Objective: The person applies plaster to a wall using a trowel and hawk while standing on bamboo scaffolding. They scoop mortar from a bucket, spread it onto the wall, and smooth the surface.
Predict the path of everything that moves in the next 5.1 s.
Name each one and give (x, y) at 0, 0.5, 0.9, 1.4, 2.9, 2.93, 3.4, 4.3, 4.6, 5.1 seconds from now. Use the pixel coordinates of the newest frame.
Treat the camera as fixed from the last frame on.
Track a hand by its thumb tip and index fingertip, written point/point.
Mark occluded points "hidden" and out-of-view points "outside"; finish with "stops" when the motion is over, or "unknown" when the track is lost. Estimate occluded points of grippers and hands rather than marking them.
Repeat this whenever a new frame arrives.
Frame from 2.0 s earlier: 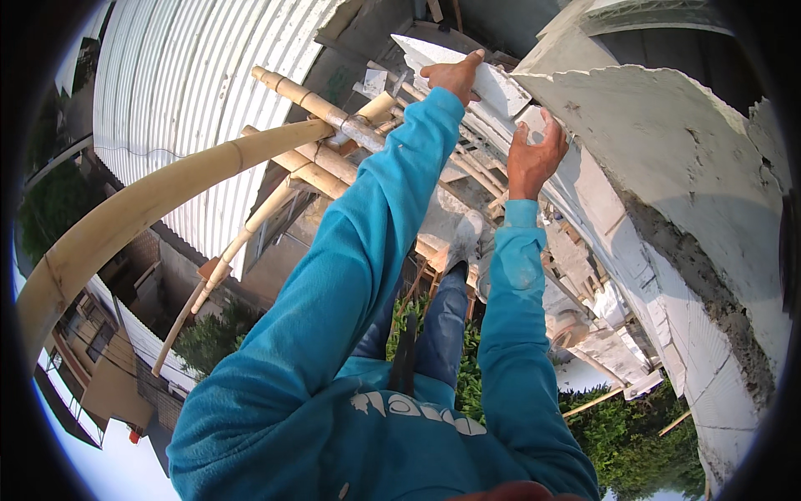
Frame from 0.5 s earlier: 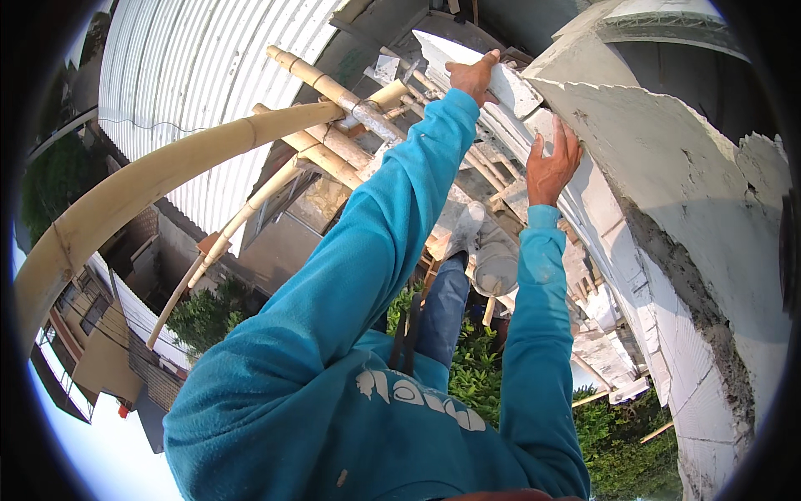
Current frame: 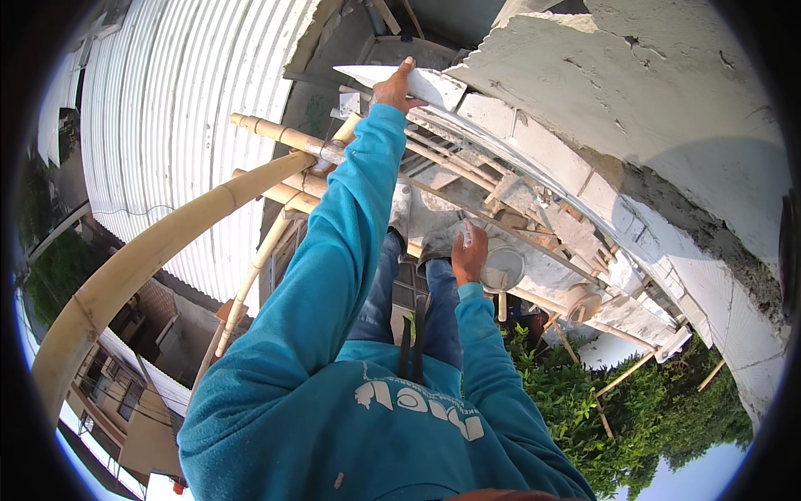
white cut concrete block: (413, 84) (409, 75) (376, 61) (350, 46) (356, 44) (356, 44) (359, 46) (356, 46) (359, 45) (363, 49)
wooden-handled trowel: (502, 288) (502, 288) (502, 288) (495, 284) (494, 290) (492, 284) (486, 299) (487, 291) (485, 275) (484, 275)
left hand: (410, 58)/(408, 73) (420, 90)/(405, 60) (374, 41)/(367, 52) (359, 33)/(352, 52) (356, 31)/(349, 56) (357, 31)/(350, 56) (363, 38)/(347, 49) (354, 38)/(349, 57) (359, 35)/(353, 58) (369, 42)/(355, 55)
right hand: (459, 236)/(466, 221) (483, 266)/(488, 259) (494, 307)/(504, 306) (483, 295)/(487, 296) (468, 299)/(475, 303) (467, 295)/(473, 298) (467, 312)/(471, 315) (471, 303)/(471, 304) (474, 285)/(468, 288) (471, 286)/(472, 290)

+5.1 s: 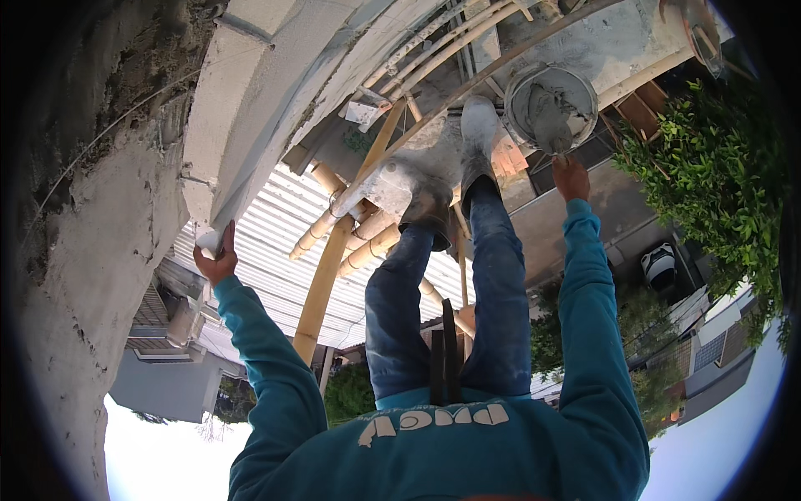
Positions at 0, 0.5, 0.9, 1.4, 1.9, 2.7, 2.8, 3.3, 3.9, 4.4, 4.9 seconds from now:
white cut concrete block: (208, 230) (231, 250) (265, 281) (329, 262) (349, 264) (353, 260) (352, 260) (353, 255) stops
wooden-handled trowel: (552, 132) (578, 150) (487, 95) (317, 161) (291, 144) (280, 169) (273, 173) (262, 165) (244, 184) (236, 166) (246, 204)
left hand: (197, 237)/(217, 228) (217, 279)/(221, 261) (259, 312)/(265, 296) (325, 274)/(335, 263) (349, 276)/(363, 264) (354, 273)/(368, 260) (352, 273)/(366, 260) (354, 267)/(368, 256) (356, 259)/(370, 249) stops
right hand: (555, 159)/(566, 157) (583, 186)/(588, 184) (536, 144)/(543, 123) (356, 179)/(354, 153) (334, 161)/(326, 149) (315, 173)/(302, 167) (304, 173)/(291, 169) (307, 180)/(293, 165) (266, 194)/(268, 174) (262, 168)/(252, 154) (264, 211)/(264, 191)

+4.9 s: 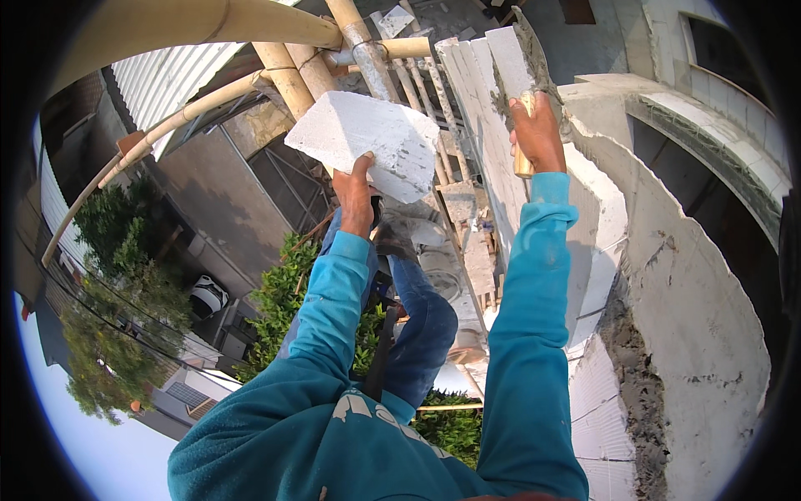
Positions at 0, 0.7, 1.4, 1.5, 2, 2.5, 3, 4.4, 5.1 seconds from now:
white cut concrete block: (367, 142) (370, 141) (371, 139) (375, 139) (375, 140) (415, 152) (448, 177) (458, 207) (465, 222)
wooden-handled trowel: (533, 78) (563, 95) (513, 133) (503, 146) (484, 171) (472, 314) (419, 296) (458, 274) (481, 257)
left hand: (369, 155)/(356, 150) (371, 156)/(361, 149) (360, 157)/(354, 148) (363, 157)/(356, 148) (363, 155)/(355, 147) (404, 158)/(394, 146) (437, 175)/(429, 164) (430, 205)/(430, 199) (419, 223)/(428, 215)
right hand: (513, 101)/(523, 106) (532, 124)/(551, 122) (481, 153)/(507, 151) (470, 160)/(497, 161) (445, 175)/(468, 179) (448, 333)/(459, 330) (401, 304)/(408, 307) (423, 299)/(438, 297) (446, 285)/(466, 281)

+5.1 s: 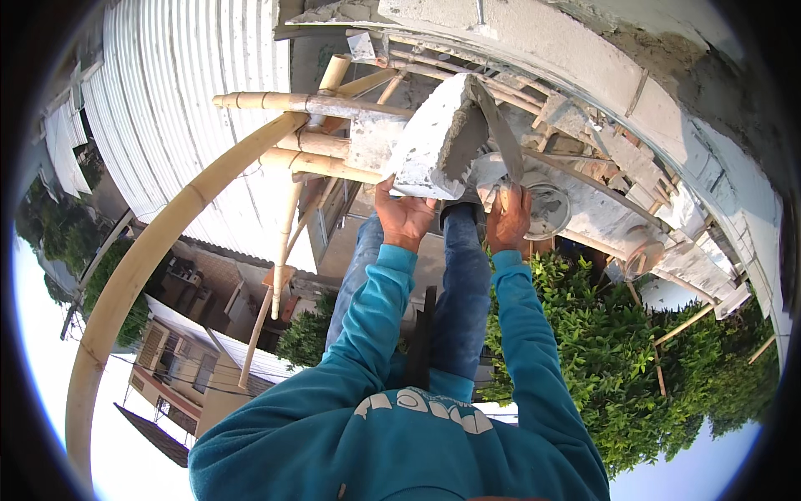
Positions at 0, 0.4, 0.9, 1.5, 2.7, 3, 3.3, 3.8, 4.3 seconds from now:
white cut concrete block: (438, 138) (438, 142) (446, 143) (448, 128) (364, 157) (349, 165) (354, 168) stops
wooden-handled trowel: (504, 148) (531, 156) (495, 216) (522, 242) (517, 207) (411, 85) (389, 85) (382, 115) (387, 106)
left hand: (389, 177)/(407, 162) (390, 179)/(409, 163) (395, 177)/(413, 165) (393, 168)/(413, 157) (330, 193)/(345, 181) (333, 200)/(348, 184) (342, 201)/(355, 187) stops
right hand: (497, 199)/(511, 181) (517, 211)/(532, 194) (496, 264)/(505, 247) (510, 279)/(525, 269) (508, 237)/(515, 236) (419, 132)/(429, 137) (400, 90)/(399, 107) (402, 129)/(395, 158) (412, 109)/(402, 135)

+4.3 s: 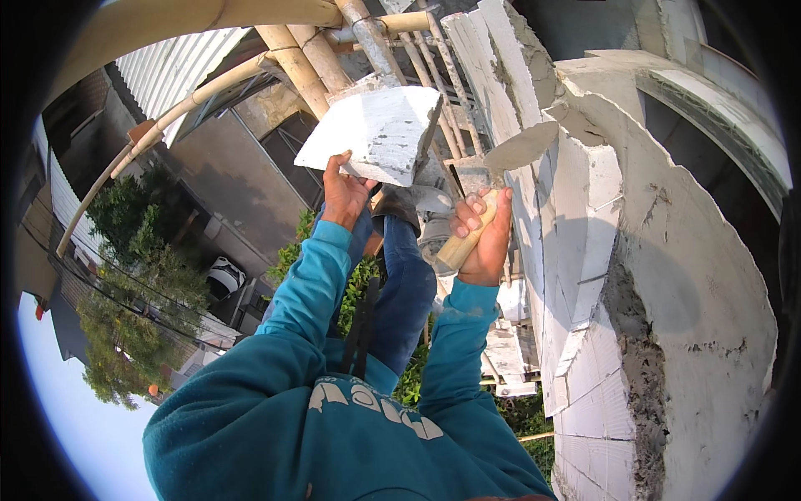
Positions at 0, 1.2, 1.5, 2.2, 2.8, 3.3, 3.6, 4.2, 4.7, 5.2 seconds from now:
white cut concrete block: (373, 134) (390, 130) (398, 135) (408, 134) (397, 130) (391, 123) (390, 126) (391, 128) (389, 132) (391, 137)
wooden-handled trowel: (501, 165) (461, 302) (434, 279) (400, 273) (481, 233) (538, 145) (550, 177) (531, 126) (560, 183) (559, 190)
left hand: (347, 154)/(357, 146) (351, 146)/(362, 138) (358, 147)/(366, 139) (365, 142)/(370, 132) (367, 142)/(372, 136) (369, 142)/(379, 136) (371, 145)/(382, 140) (370, 145)/(380, 143) (370, 148)/(379, 147) (370, 152)/(379, 149)
right hand: (514, 191)/(487, 193) (444, 324)/(443, 326) (420, 294)/(428, 297) (381, 282)/(378, 285) (446, 258)/(452, 258) (539, 166)/(526, 169) (555, 204)/(535, 206) (537, 132)/(523, 137) (566, 215)/(545, 211) (555, 229)/(532, 226)

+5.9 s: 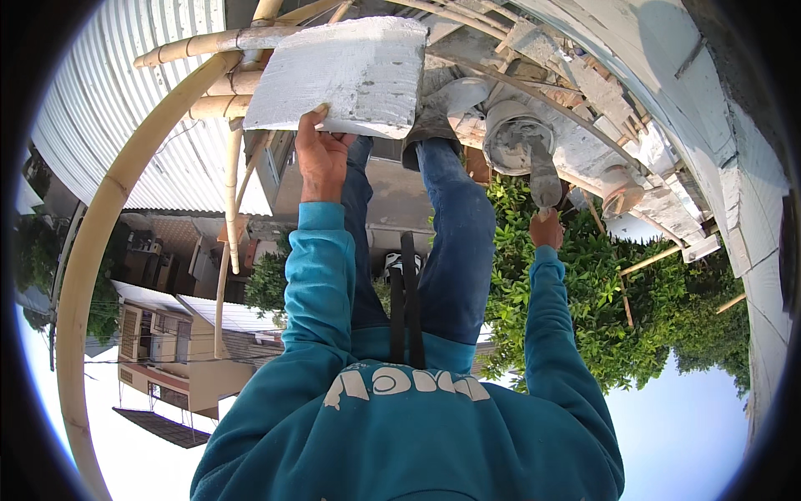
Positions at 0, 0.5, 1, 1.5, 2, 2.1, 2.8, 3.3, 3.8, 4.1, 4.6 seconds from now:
white cut concrete block: (342, 78) (382, 75) (434, 71) (425, 65) (384, 62) (383, 68) (383, 72) (391, 62) (381, 72) (379, 67) (261, 69)
wooden-handled trowel: (544, 182) (504, 171) (495, 188) (522, 125) (489, 138) (492, 145) (500, 119) (536, 71) (472, 143) (457, 123) (552, 155)
left hand: (319, 110)/(327, 102) (355, 96)/(355, 89) (423, 86)/(417, 85) (423, 94)/(418, 85) (376, 85)/(382, 80) (373, 87)/(380, 82) (364, 101)/(374, 88) (374, 100)/(378, 85) (353, 99)/(367, 88) (352, 96)/(369, 84) (252, 93)/(271, 77)
right hand: (537, 216)/(548, 210) (494, 196)/(503, 191) (482, 214)/(484, 212) (530, 169)/(543, 154) (515, 189)/(519, 169) (521, 195)/(525, 177) (520, 174)/(528, 155) (557, 137)/(563, 108) (521, 193)/(521, 171) (500, 173)/(502, 155) (547, 215)/(561, 200)

